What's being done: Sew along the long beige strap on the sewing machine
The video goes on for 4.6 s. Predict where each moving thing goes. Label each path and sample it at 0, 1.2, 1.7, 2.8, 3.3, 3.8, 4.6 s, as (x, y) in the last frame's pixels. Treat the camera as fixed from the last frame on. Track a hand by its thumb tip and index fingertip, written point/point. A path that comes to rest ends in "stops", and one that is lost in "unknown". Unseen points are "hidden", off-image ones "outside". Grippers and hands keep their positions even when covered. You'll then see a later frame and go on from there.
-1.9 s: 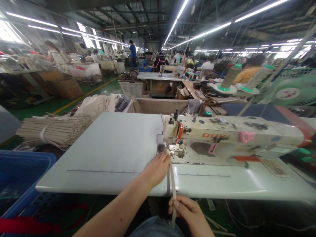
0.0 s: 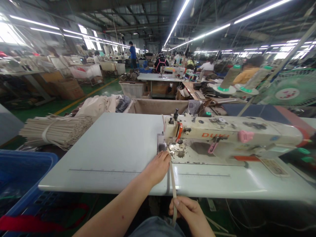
right hand: (173, 198)/(170, 209) (171, 193)/(167, 197) (172, 197)/(169, 204) (171, 201)/(170, 212) unknown

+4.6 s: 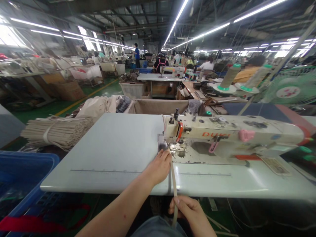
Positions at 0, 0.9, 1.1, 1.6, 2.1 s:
right hand: (174, 196)/(170, 207) (170, 197)/(169, 200) (172, 192)/(168, 192) (174, 197)/(170, 202) (174, 196)/(171, 208)

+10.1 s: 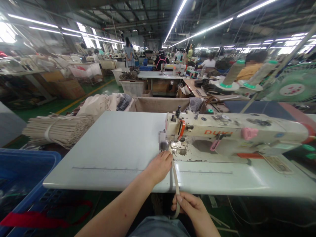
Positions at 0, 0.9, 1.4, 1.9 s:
right hand: (176, 194)/(172, 203) (173, 198)/(174, 209) (174, 188)/(171, 191) (176, 194)/(173, 201)

